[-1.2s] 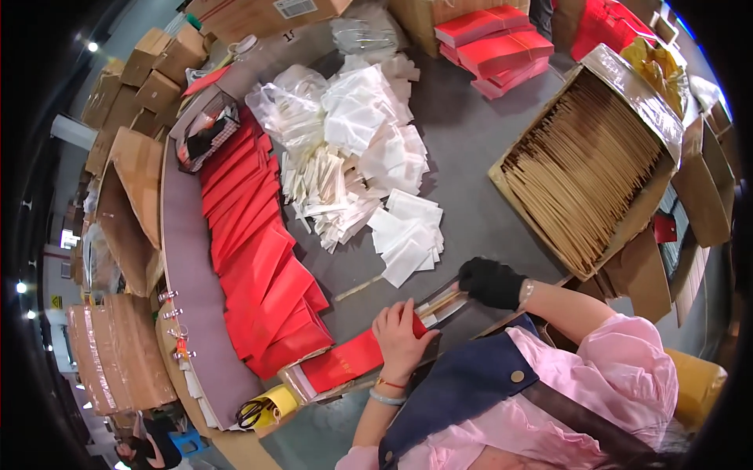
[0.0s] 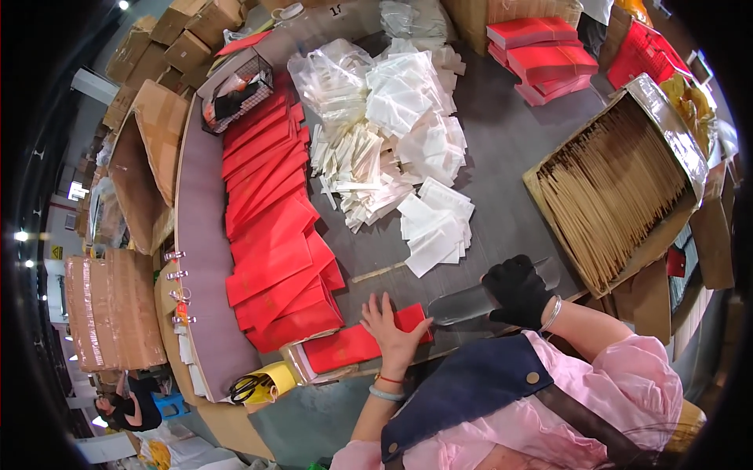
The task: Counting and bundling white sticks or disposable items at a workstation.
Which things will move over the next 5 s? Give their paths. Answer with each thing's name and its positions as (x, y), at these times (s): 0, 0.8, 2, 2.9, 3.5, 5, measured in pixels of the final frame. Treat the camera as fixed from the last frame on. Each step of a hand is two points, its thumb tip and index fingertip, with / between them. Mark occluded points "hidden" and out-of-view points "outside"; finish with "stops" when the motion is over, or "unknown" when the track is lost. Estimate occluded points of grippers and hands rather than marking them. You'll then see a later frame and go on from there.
long metal guide blade: (488, 295) (471, 302) (471, 302) (498, 283) (490, 279) (497, 291)
red paper sleeve: (362, 341) (375, 342) (375, 342) (376, 349) (266, 264) hidden
small white packet: hidden (391, 225) (460, 302) hidden hidden hidden
banded bundle of red sleeves: (551, 63) (551, 63) (551, 63) (551, 63) (551, 63) (568, 76)
loose pile of red sleeves: (275, 235) (275, 235) (275, 235) (275, 235) (275, 235) (265, 134)
left hand: (430, 322)/(385, 296) (390, 249)/(384, 246) (443, 311)/(437, 295) (447, 321)/(451, 304) (325, 307)/(271, 275) (313, 198)/(306, 172)
right hand: (491, 317)/(487, 281) (616, 210)/(623, 202) (549, 258)/(539, 246) (472, 316)/(468, 284) (496, 284)/(498, 254) (561, 89)/(555, 92)

